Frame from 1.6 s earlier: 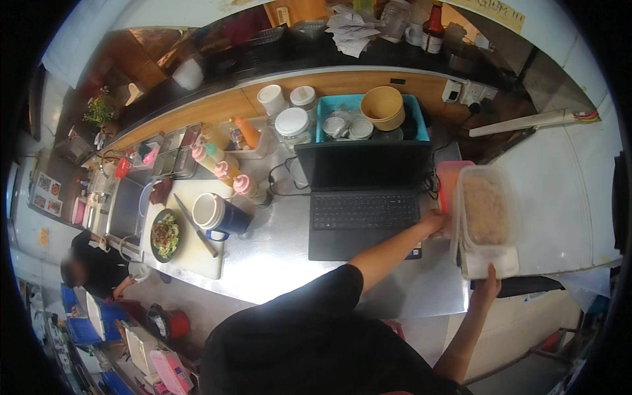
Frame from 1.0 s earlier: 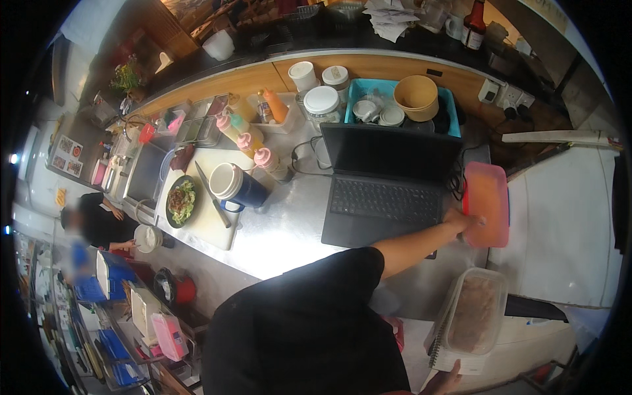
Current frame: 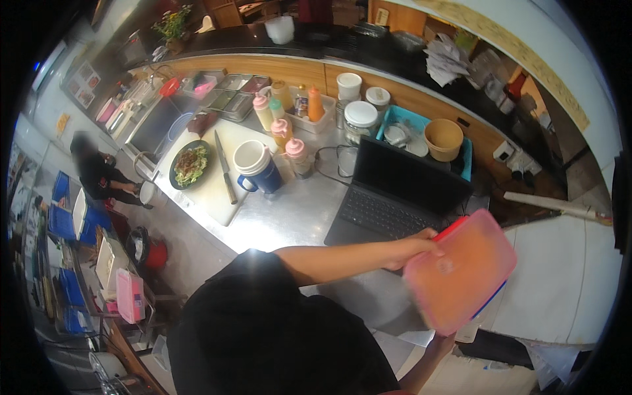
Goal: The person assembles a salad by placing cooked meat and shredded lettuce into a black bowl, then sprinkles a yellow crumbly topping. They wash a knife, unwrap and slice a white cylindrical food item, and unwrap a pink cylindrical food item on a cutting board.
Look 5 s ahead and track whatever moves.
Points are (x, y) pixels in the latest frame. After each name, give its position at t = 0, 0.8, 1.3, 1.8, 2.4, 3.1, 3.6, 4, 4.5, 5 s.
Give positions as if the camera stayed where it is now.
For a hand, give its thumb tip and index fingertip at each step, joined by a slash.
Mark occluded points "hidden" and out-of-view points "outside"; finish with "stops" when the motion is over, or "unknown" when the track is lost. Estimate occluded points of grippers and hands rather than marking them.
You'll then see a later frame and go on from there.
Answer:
pink translucent lid with red and blue clips: (460, 271) (164, 244) (113, 182) (159, 126) (134, 135) (164, 151) (197, 154) (200, 152) (184, 142) (166, 137)
clear tub of yellow crumbs: (456, 275) (169, 250) (148, 224) (141, 176) (132, 155) (144, 156) (151, 156) (155, 162) stops
clear lidded container of brown flakes: (458, 310) (475, 273) stops
white spiral notebook: (464, 334) (460, 310) stops
left hand: (439, 254)/(442, 243) (150, 227)/(173, 225) (127, 202)/(151, 199) (123, 180)/(140, 164) (125, 170)/(127, 153) (133, 168)/(142, 151) (133, 162)/(145, 152) (139, 168)/(149, 158) (138, 166)/(150, 160) (139, 174)/(149, 159)
right hand: (451, 326)/(452, 320) (171, 272)/(159, 250) (129, 178)/(128, 167) (153, 129)/(165, 121) (130, 148)/(135, 138) (161, 157)/(170, 152) (188, 164)/(202, 160) (193, 164)/(204, 158) (177, 162)/(182, 153) (158, 149)/(165, 143)

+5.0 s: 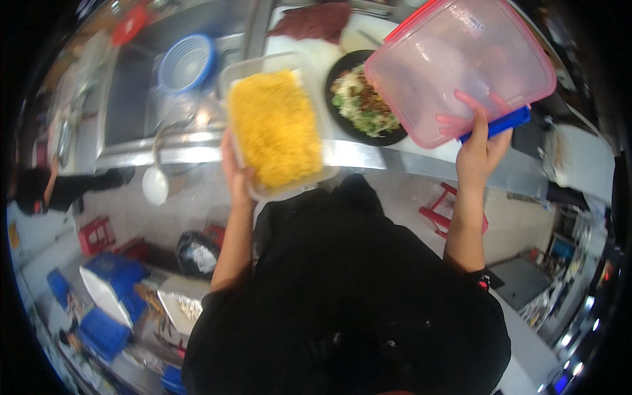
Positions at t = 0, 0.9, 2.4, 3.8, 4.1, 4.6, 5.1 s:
pink translucent lid with red and blue clips: (459, 71) (422, 89) (553, 221) (527, 182) (522, 182) (529, 183) (540, 159)
clear tub of yellow crumbs: (276, 126) (290, 128) (459, 184) (522, 183) (516, 182) (522, 183) (532, 157)
clear lidded container of brown flakes: (560, 155) (560, 155) (560, 155) (560, 155) (560, 155) (560, 155) (555, 173)
white spiral notebook: (561, 177) (561, 177) (561, 177) (561, 177) (561, 177) (562, 178) (554, 198)
left hand: (249, 170)/(229, 128) (261, 167)/(243, 125) (459, 181)/(462, 151) (519, 164)/(517, 167) (517, 168)/(510, 172) (520, 194)/(514, 184) (533, 169)/(523, 158)
right hand: (481, 108)/(486, 93) (452, 112)/(452, 99) (543, 224)/(552, 219) (531, 195)/(530, 191) (526, 190)/(520, 189) (552, 172)/(546, 172) (544, 198)/(540, 198)

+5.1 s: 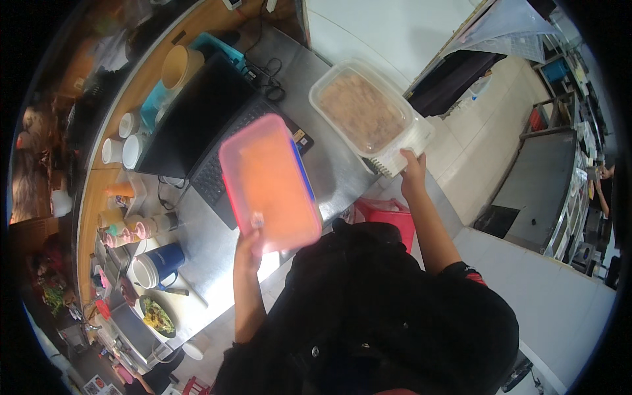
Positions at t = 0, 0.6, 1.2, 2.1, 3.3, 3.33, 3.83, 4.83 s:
pink translucent lid with red and blue clips: (270, 185) (312, 98) (322, 100) stops
clear tub of yellow crumbs: (271, 188) (312, 104) (320, 108) stops
clear lidded container of brown flakes: (361, 110) (412, 174) (432, 130) (355, 64) (358, 69) stops
white spiral notebook: (403, 148) (453, 215) (435, 190) (407, 103) (400, 114) stops
black bowl of salad: (157, 316) (157, 316) (157, 316) (163, 311) (74, 255) (74, 253) (71, 225) hidden
left hand: (256, 233)/(258, 214) (297, 127)/(303, 127) (340, 174)/(337, 178) (180, 324)/(180, 321) (83, 279)/(84, 273) (82, 276)/(82, 270) (71, 240)/(73, 236) outside
right hand: (404, 152)/(412, 144) (449, 210)/(439, 197) (441, 165)/(431, 152) (413, 83)/(402, 85) (332, 292)/(343, 283) (328, 295)/(339, 286) (327, 305)/(347, 298) (321, 327)/(327, 323)

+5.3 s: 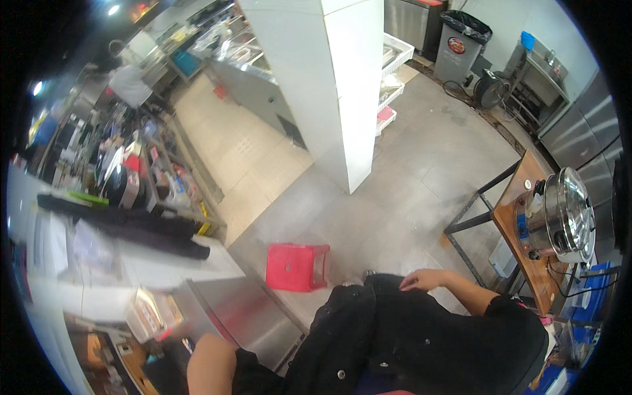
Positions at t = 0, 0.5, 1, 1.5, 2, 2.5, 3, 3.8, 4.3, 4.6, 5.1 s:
plastic-wrapped white cylindrical food: hidden hidden hidden hidden hidden hidden hidden (530, 93) (541, 86) stops
left hand: outside/(241, 375) (193, 149)/(205, 148) (298, 153)/(297, 160) (411, 130)/(409, 136) (489, 93)/(485, 93) (531, 89)/(530, 93) (541, 83)/(539, 84) (541, 69)/(541, 69) (539, 84)/(537, 83) stops
right hand: (403, 290)/(403, 290) (369, 207)/(370, 208) (365, 158)/(363, 168) (465, 131)/(469, 144) (507, 109)/(510, 117) (535, 97)/(534, 100) (549, 88)/(547, 90) (535, 97)/(535, 98) (542, 85)/(543, 88) stops

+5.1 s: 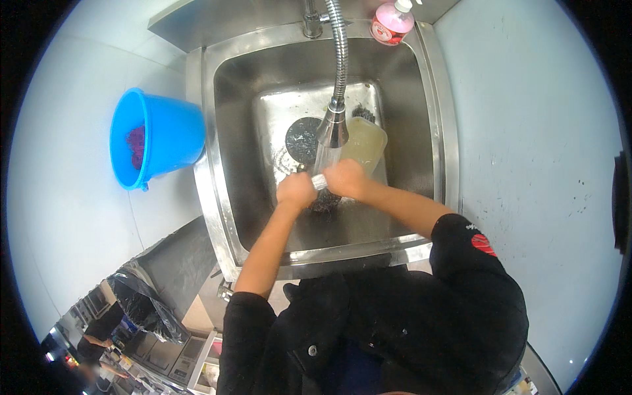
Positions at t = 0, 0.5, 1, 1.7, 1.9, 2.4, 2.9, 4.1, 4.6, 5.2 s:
plastic-wrapped white cylindrical food: (319, 182) (317, 189) (271, 307) (240, 391) (234, 386) (240, 372) (152, 335) (69, 254) stops
small knife with dark wooden handle: hidden hidden hidden hidden hidden (74, 253) (74, 253) (57, 218) (63, 211) (72, 248)
left hand: (309, 190)/(305, 185) (322, 203)/(320, 199) (336, 202)/(332, 195) (253, 387)/(249, 385) (249, 383)/(248, 381) (248, 369)/(252, 370) (159, 336)/(161, 336) (60, 218)/(59, 218) (60, 208)/(59, 207) (74, 256)/(72, 252)
right hand: (329, 181)/(331, 179) (360, 7)/(355, 18) (384, 64)/(376, 66) (270, 317)/(275, 312) (259, 321)/(265, 312) (184, 347)/(185, 341) (115, 308)/(116, 303) (61, 226)/(58, 219) (66, 216)/(64, 210) (74, 258)/(75, 252)

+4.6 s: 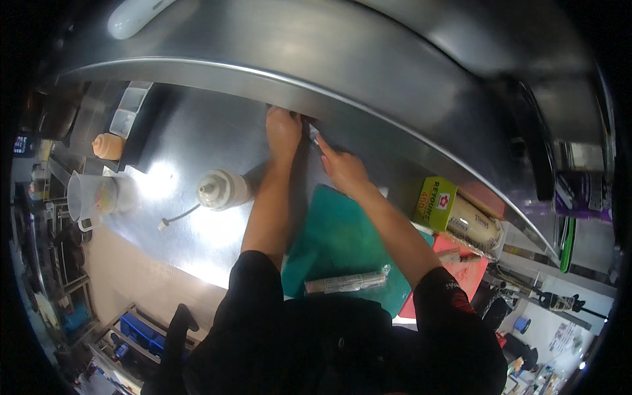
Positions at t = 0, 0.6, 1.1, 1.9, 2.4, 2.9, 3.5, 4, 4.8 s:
plastic-wrapped white cylindrical food: (346, 283) (357, 284) (357, 284) (356, 284) (366, 292) (367, 293) (371, 286) (371, 280) (362, 295)
small knife with dark wooden handle: (318, 139) (381, 272) (345, 274) (344, 276) (363, 280) (369, 287) (375, 286) (399, 278) (398, 250)
left hand: (296, 114)/(293, 109) (332, 287)/(331, 276) (339, 283)/(338, 280) (340, 284)/(339, 283) (354, 289)/(353, 287) (357, 288)/(356, 286) (357, 281)/(358, 280) (351, 277)/(355, 270) (342, 295)/(337, 284)
right hand: (327, 160)/(323, 138) (381, 297)/(383, 283) (356, 293)/(352, 275) (361, 300)/(358, 281) (369, 299)/(368, 280) (374, 302)/(373, 284) (378, 303)/(378, 284) (397, 292)/(401, 274) (372, 292)/(377, 283)

